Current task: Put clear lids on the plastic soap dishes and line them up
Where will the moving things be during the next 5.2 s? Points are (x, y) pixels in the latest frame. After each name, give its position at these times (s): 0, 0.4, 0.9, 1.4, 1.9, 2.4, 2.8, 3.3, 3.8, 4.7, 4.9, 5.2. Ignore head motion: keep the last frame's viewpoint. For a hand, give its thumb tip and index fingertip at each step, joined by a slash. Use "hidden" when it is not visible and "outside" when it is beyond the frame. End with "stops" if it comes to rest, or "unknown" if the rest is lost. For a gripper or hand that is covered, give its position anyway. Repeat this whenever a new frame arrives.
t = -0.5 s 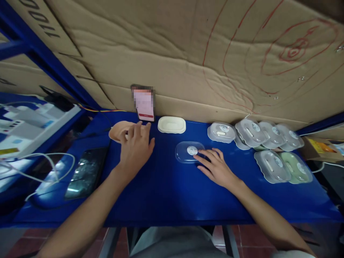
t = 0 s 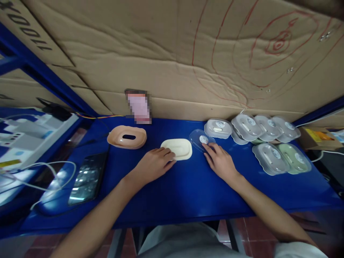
clear plastic lid with sticker: (202, 140) (181, 126) (181, 126) (181, 126) (181, 126) (181, 126) (181, 126) (172, 131) (190, 148) (204, 137) (223, 122) (222, 120)
peach soap dish: (127, 137) (130, 136) (174, 143) (180, 141) (193, 146) (183, 156) (204, 152) (203, 150) (186, 152) (201, 139) (220, 124) (219, 123)
cream soap dish tray: (177, 149) (177, 151) (198, 147) (196, 150) (193, 156) hidden hidden hidden hidden hidden hidden hidden
left hand: (173, 157)/(173, 157) (153, 147)/(148, 142) (170, 153)/(169, 142) (167, 152)/(173, 144) (179, 161)/(186, 152) (171, 142)/(175, 131) (172, 145)/(175, 131) (168, 140)/(167, 133) (184, 161)/(185, 152) (182, 162)/(188, 151) (181, 164)/(188, 157) (181, 164)/(188, 158)
right hand: (206, 154)/(201, 144) (199, 164)/(191, 152) (205, 159)/(203, 151) (206, 160)/(199, 150) (203, 157)/(200, 149) (198, 169)/(193, 161) (213, 153)/(212, 153) (212, 149)/(213, 136) (200, 163)/(198, 145) (211, 152)/(211, 137) (226, 136)/(232, 121) (224, 134)/(233, 118)

